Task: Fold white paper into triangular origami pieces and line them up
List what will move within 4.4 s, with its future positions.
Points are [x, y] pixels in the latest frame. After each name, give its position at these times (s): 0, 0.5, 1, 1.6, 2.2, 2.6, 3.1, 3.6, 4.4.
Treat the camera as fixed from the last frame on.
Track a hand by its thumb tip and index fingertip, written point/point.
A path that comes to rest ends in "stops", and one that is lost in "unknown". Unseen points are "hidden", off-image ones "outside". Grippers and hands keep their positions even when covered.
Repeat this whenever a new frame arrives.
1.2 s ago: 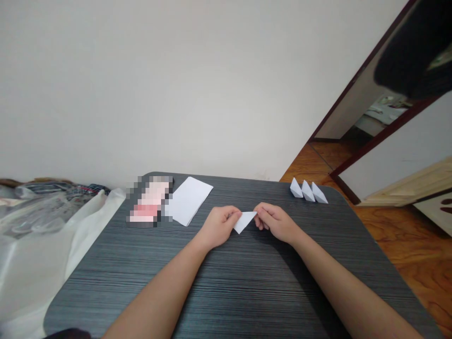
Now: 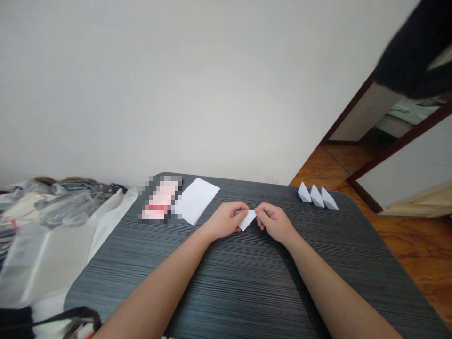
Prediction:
white paper being folded: [247, 219] [252, 208] [250, 208] [251, 210] [252, 211] [252, 214] [253, 218] [254, 220] [250, 209]
left hand: [248, 212]/[251, 216] [250, 208]/[254, 202] [252, 210]/[251, 206] [252, 209]/[249, 214] [249, 206]/[248, 214] [253, 211]/[250, 216] [252, 214]/[250, 219] [253, 215]/[250, 220] [244, 203]/[247, 210]
right hand: [256, 210]/[259, 221] [260, 203]/[261, 213] [257, 204]/[259, 214] [258, 204]/[258, 214] [257, 206]/[255, 209] [255, 208]/[256, 213] [254, 207]/[254, 214] [255, 207]/[254, 212] [259, 205]/[257, 212]

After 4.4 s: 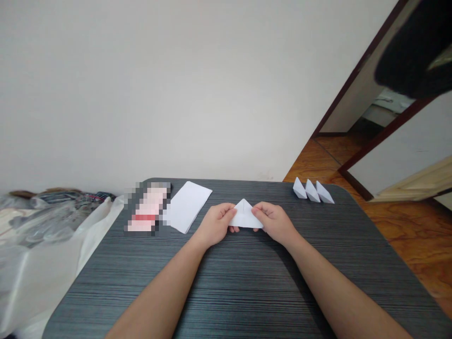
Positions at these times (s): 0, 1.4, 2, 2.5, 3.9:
white paper being folded: [244, 216] [236, 217] [236, 220] [236, 222] [239, 219]
left hand: [237, 210]/[241, 217] [236, 214]/[239, 220] [237, 219]/[241, 224] [236, 220]/[237, 225] [238, 220]/[239, 219]
right hand: [253, 211]/[252, 218] [246, 228]/[244, 219] [248, 223]/[246, 229] [246, 222]/[245, 227] [248, 216]/[247, 219]

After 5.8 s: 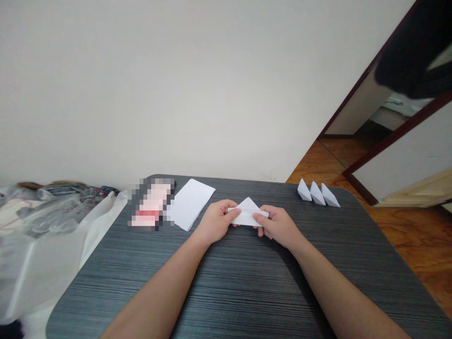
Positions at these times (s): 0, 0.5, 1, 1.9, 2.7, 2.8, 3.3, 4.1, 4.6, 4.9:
white paper being folded: [248, 213] [246, 211] [246, 209] [248, 215] [249, 222] [249, 224] [248, 218] [248, 217] [245, 215] [244, 215]
left hand: [241, 210]/[241, 213] [238, 208]/[239, 210] [235, 205]/[237, 209] [239, 210]/[236, 201] [246, 214]/[249, 215] [239, 207]/[247, 218] [243, 211]/[247, 213] stops
right hand: [255, 215]/[257, 225] [257, 212]/[258, 222] [258, 210]/[259, 221] [268, 203]/[259, 205] [259, 213]/[253, 211] [258, 214]/[250, 209] [256, 214]/[253, 209] [257, 214]/[253, 215] [266, 218]/[257, 216] [262, 222]/[248, 218]

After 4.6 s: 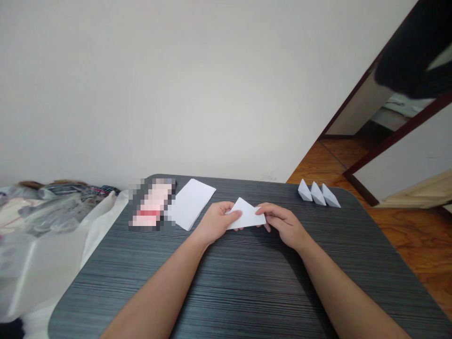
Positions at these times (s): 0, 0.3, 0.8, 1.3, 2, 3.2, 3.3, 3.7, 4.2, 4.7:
white paper being folded: [245, 215] [244, 215] [243, 214] [245, 210] [249, 203] [248, 203] [248, 203] [244, 208] stops
left hand: [243, 212]/[245, 215] [243, 212]/[244, 215] [242, 212]/[245, 218] [242, 210]/[248, 213] [245, 218]/[244, 211] [240, 207]/[241, 205] [240, 207]/[240, 202] [243, 215]/[240, 197] [242, 213]/[243, 212] [241, 212]/[242, 212]
right hand: [266, 217]/[257, 215] [262, 221]/[248, 217] [257, 222]/[248, 220] [258, 217]/[251, 218] [263, 211]/[255, 210] [261, 210]/[264, 214] [261, 209]/[263, 211] [257, 213]/[257, 204] [257, 213]/[253, 206] [257, 211]/[255, 221]

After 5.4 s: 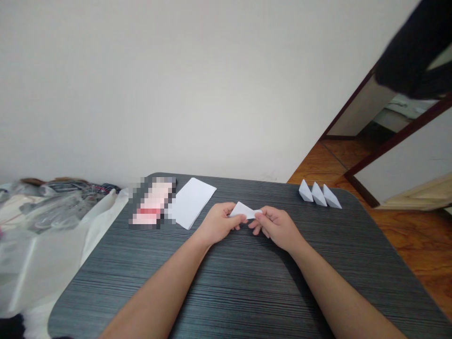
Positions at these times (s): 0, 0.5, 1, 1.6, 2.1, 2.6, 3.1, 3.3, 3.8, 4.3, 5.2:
left hand: [244, 217]/[245, 220] [247, 218]/[247, 221] [247, 220]/[247, 223] [244, 218]/[246, 220] [243, 216]/[245, 218] [244, 217]/[245, 219] [248, 221]/[247, 222] [249, 221]/[248, 221] [244, 215]/[244, 215] [240, 209]/[240, 207] [246, 217]/[244, 212]

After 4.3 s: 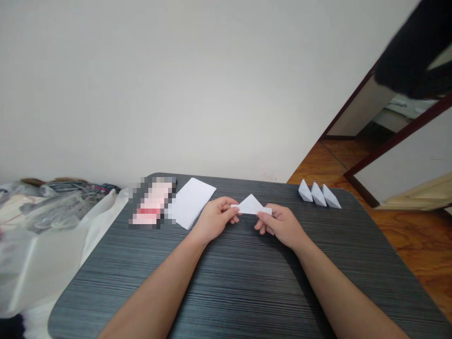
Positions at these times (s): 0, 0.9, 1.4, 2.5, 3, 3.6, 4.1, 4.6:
white paper being folded: [251, 206] [247, 212] [245, 208] [243, 212] [243, 210] [245, 211] [245, 211] [243, 215]
left hand: [240, 208]/[240, 206] [246, 216]/[244, 212] [242, 210]/[243, 211] [245, 215]/[240, 226] [244, 211]/[237, 224] [245, 212]/[240, 226] [246, 212]/[239, 227] [247, 218]/[248, 210]
right hand: [258, 213]/[259, 223] [255, 218]/[257, 225] [261, 212]/[263, 208] [261, 213]/[261, 209] [260, 216]/[253, 210] [258, 215]/[255, 221] stops

